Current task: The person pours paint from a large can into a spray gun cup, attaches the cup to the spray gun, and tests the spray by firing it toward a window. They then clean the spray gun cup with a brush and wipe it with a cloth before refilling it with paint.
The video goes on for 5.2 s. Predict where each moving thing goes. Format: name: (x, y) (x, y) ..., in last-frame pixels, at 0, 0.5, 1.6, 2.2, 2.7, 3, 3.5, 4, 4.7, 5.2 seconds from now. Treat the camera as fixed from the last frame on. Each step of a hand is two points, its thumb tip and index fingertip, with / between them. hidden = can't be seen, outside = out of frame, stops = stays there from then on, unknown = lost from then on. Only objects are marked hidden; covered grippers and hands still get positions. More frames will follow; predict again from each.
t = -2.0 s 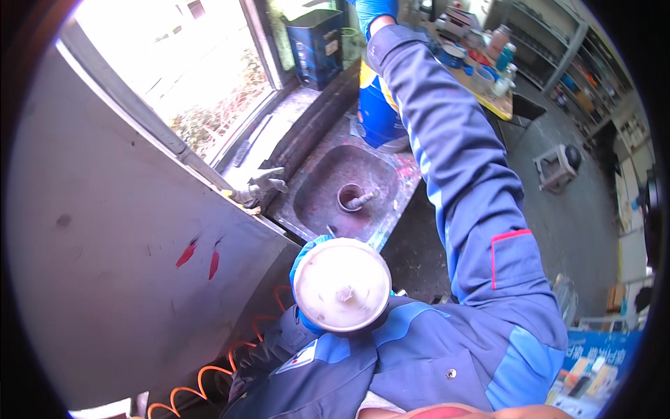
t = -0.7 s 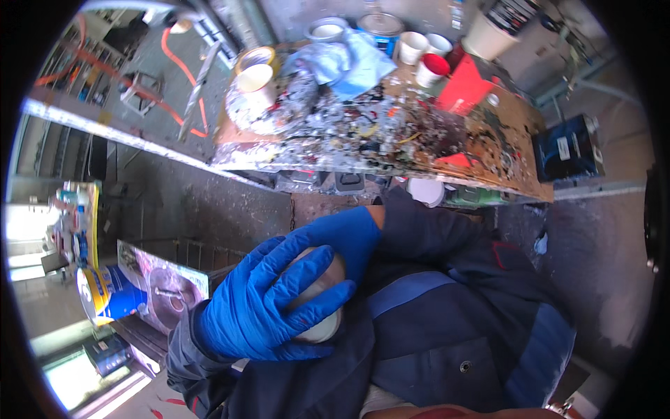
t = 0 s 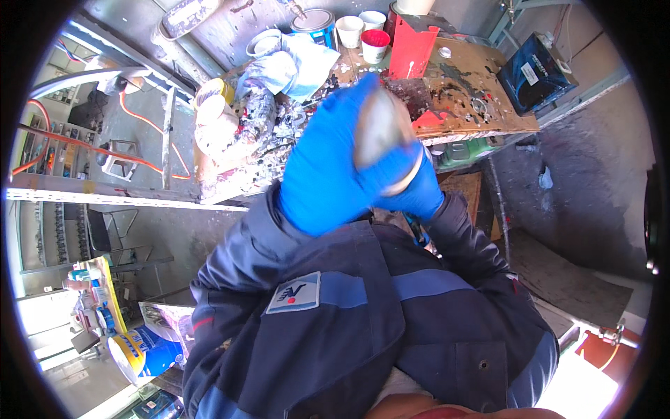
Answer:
blue spray gun with cream cup: (400, 178) (414, 156) (384, 132) (386, 115) (374, 116) (375, 112) (369, 112) (366, 112) (349, 117) (294, 129)
round whitish cup lid: (379, 131) (327, 110) (323, 106) stops
white paper cup with red rim: (213, 115) (213, 115) (301, 158) (288, 168) (280, 175) (277, 179) (278, 184) (278, 186) (283, 183) (286, 182)
left hand: (388, 147)/(366, 84) (304, 95)/(310, 96) (317, 181)/(296, 137) (327, 188)/(308, 138) (321, 199)/(302, 144) (319, 203)/(298, 146) (321, 205)/(301, 145) (324, 207)/(304, 147) (327, 200)/(311, 144) (329, 199)/(314, 142)
right hand: (368, 196)/(378, 128) (387, 180)/(410, 114) (385, 167)/(386, 86) (395, 151)/(363, 71) (389, 154)/(344, 73) (391, 148)/(343, 67) (389, 157)/(335, 67) (389, 152)/(328, 56) (379, 87)/(307, 64) (273, 104)/(244, 61)

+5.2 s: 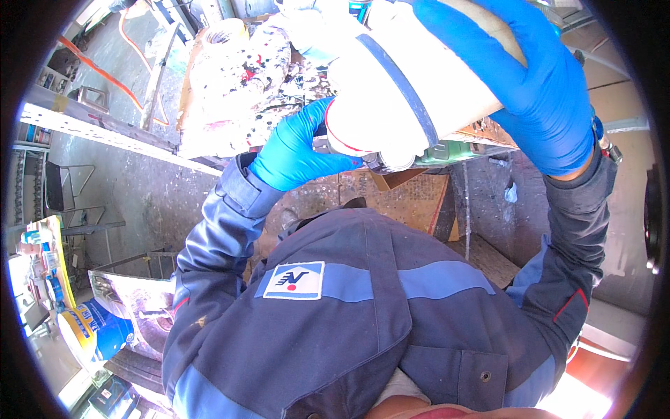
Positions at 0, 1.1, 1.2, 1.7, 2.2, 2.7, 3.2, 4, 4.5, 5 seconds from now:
blue spray gun with cream cup: (445, 73) (454, 118) (460, 135) (461, 168) (462, 176) (464, 168) (414, 153) (168, 257) (72, 254) (67, 212)
round whitish cup lid: (337, 73) (337, 73) (337, 73) (337, 73) (337, 73) (337, 73) (367, 109) (136, 278) (56, 273) (52, 226)
white paper cup with red rim: (351, 130) (279, 82) (255, 70) (228, 47) (227, 46) (226, 57) (226, 57) (226, 57) hidden hidden
left hand: (355, 166)/(351, 103) (295, 120)/(279, 72) (270, 104)/(254, 63) (243, 71)/(228, 45) (246, 70)/(224, 47) (353, 100)/(314, 50) (373, 138)/(333, 62) (163, 264)/(125, 274) (152, 335)/(143, 350) (85, 342)/(79, 348)
right hand: (440, 41)/outside (422, 136)/(460, 90) (426, 150)/(458, 110) (434, 177)/(467, 146) (437, 182)/(466, 153) (436, 176)/(466, 140) (414, 187)/(400, 125) (188, 267)/(150, 261) (73, 259)/(65, 251) (72, 217)/(63, 213)

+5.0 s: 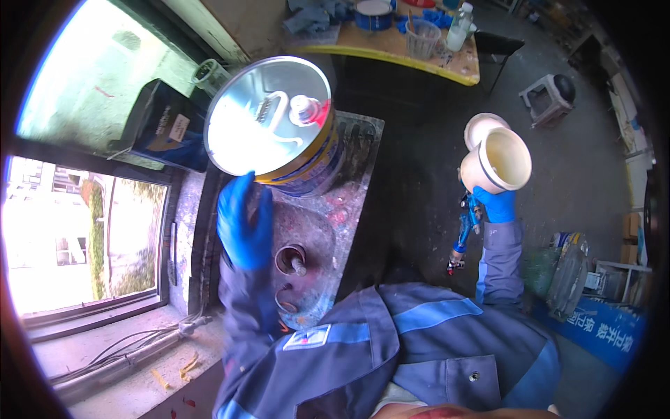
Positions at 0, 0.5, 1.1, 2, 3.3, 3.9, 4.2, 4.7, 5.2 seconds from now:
blue spray gun with cream cup: (484, 176) (486, 163) (434, 146) (465, 186) (453, 186) (434, 142) (429, 123) (439, 168) (409, 181)
round whitish cup lid: (485, 130) (478, 120) (408, 101) (474, 161) (460, 155) (422, 101) (406, 90) (392, 181) (396, 189)
large blue and yellow can: (277, 128) (277, 129) (281, 133) (384, 154) (373, 149) (276, 125) (282, 117) stops
left hand: (267, 193)/(253, 171) (291, 94)/(291, 94) (260, 90)/(262, 81) (442, 141)/(437, 136) (423, 121)/(423, 122) (269, 91)/(271, 81) (278, 84)/(270, 68) (376, 166)/(385, 154) (427, 171)/(370, 177)
right hand: (472, 188)/(487, 159) (475, 180)/(480, 154) (419, 176)/(421, 129) (459, 202)/(476, 167) (443, 201)/(458, 163) (419, 153)/(419, 114) (424, 146)/(412, 104) (454, 188)/(403, 161) (411, 208)/(374, 189)

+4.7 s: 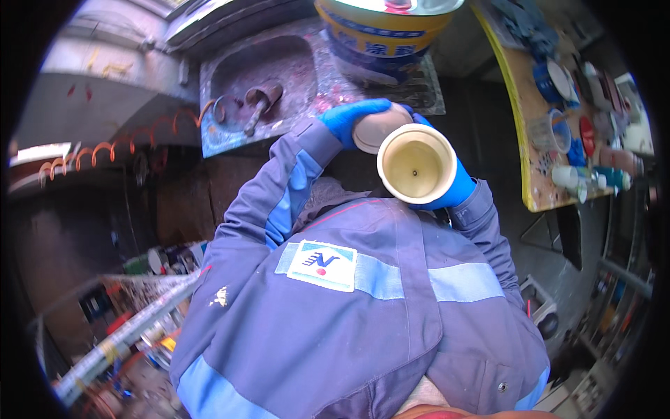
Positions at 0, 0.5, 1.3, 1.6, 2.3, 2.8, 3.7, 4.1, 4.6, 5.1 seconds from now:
blue spray gun with cream cup: (417, 170) (385, 141) (351, 118) (297, 93) (301, 54) (360, 32) outside hidden hidden hidden
round whitish cup lid: (379, 127) (364, 121) (315, 82) (238, 51) (250, 10) outside hidden hidden hidden hidden
orange coiled air hose: (110, 150) (110, 150) (110, 150) (110, 150) (110, 150) (123, 146) (131, 123) (130, 112) stops
left hand: (385, 100)/(405, 109) (402, 148)/(363, 86) (328, 125)/(348, 59) (255, 92)/(253, 14) (196, 25)/outside (242, 70)/(244, 71) (189, 48)/(198, 66) (154, 57)/(174, 61) (166, 45)/(193, 49) (184, 52)/(207, 53)
right hand: (402, 197)/(404, 125) (356, 155)/(360, 109) (318, 121)/(330, 76) (283, 119)/(308, 56) (273, 99)/(281, 70) (318, 81)/(311, 85) outside unknown

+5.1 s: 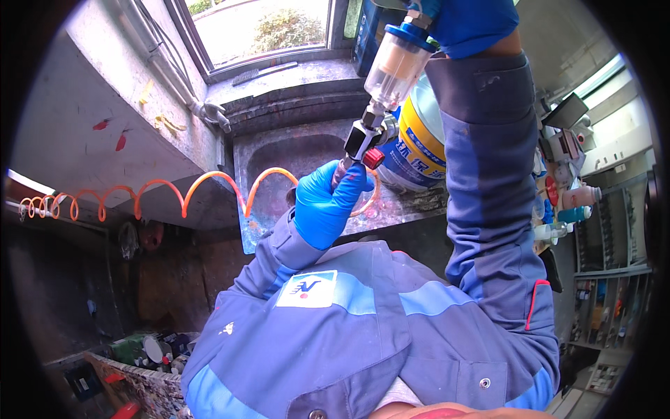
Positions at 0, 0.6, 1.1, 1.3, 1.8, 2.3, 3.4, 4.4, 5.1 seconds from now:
blue spray gun with cream cup: (408, 37) outside (357, 9) (338, 28) (325, 51) (326, 52) outside (262, 34) (256, 46)
orange coiled air hose: (165, 189) (148, 207) (149, 206) (134, 211) (114, 220) (110, 224) (109, 213) stops
left hand: (358, 170)/(366, 175) (368, 176)/(362, 171) (319, 142)/(319, 115) (315, 37)/(305, 33) (321, 66)/(304, 65) (326, 54)/(316, 64) (228, 102)/(218, 84) (272, 28)/(269, 29) (264, 35)/(263, 39)
right hand: outside outside/(345, 10) (330, 21)/(325, 25) (314, 46)/(316, 41) (312, 83)/(311, 71) (307, 84)/(306, 75) (255, 7)/(257, 10) (243, 47)/(248, 50) (238, 52)/(239, 58)

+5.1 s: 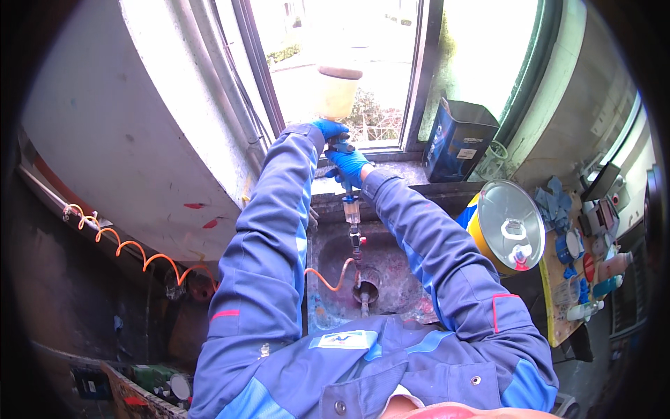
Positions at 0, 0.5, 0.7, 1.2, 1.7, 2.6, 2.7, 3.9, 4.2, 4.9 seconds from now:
blue spray gun with cream cup: (339, 142) (346, 140) (349, 140) (351, 140) (354, 141) (392, 113) (393, 113) (458, 158) (464, 171) (482, 230)
round whitish cup lid: (340, 71) (346, 70) (349, 69) (349, 70) (355, 71) (429, 43) (434, 45) hidden hidden hidden
orange coiled air hose: (176, 270) (180, 271) (180, 271) (181, 273) (181, 273) (209, 278) (210, 277) (251, 279) (263, 273) (208, 281)
left hand: (345, 130)/(342, 134) (352, 129)/(349, 133) (355, 129)/(352, 133) (355, 129)/(353, 133) (360, 131)/(356, 136) (375, 205)/(371, 203) (376, 206)/(367, 203) (385, 247)/(380, 229) (395, 259)/(399, 256) (358, 249)/(354, 240)
right hand: (325, 150)/(325, 155) (330, 149)/(333, 153) (333, 150)/(336, 155) (334, 151)/(335, 154) (338, 153)/(339, 154) (374, 124)/(372, 125) (377, 124)/(374, 123) (469, 102)/(451, 101) (478, 111)/(457, 114) (478, 184)/(470, 178)

